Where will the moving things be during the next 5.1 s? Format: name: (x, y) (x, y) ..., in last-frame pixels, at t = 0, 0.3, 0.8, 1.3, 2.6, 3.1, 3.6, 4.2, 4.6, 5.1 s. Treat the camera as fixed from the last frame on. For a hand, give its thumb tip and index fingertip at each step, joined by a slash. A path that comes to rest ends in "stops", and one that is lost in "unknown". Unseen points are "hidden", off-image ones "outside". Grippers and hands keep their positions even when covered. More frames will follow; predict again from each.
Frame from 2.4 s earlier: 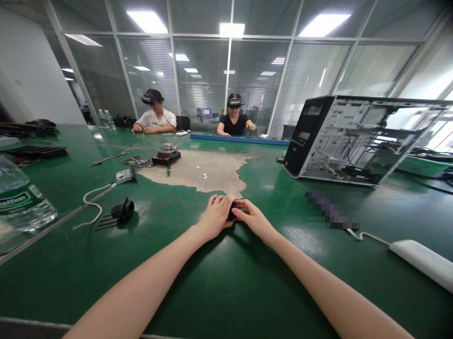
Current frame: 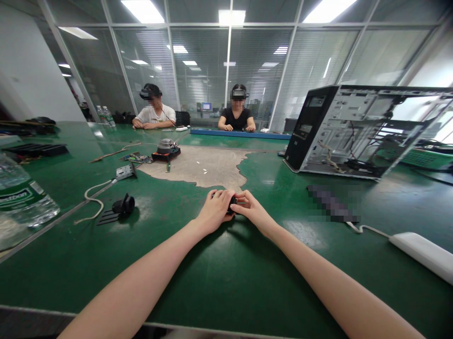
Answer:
small black screw knob: hidden hidden hidden hidden (247, 201) (236, 202) hidden hidden hidden hidden
right hand: (232, 207)/(237, 200) (233, 205)/(235, 199) (233, 205)/(235, 199) (233, 204)/(233, 199) (244, 197)/(247, 193) (232, 205)/(234, 199) (234, 202)/(234, 200) stops

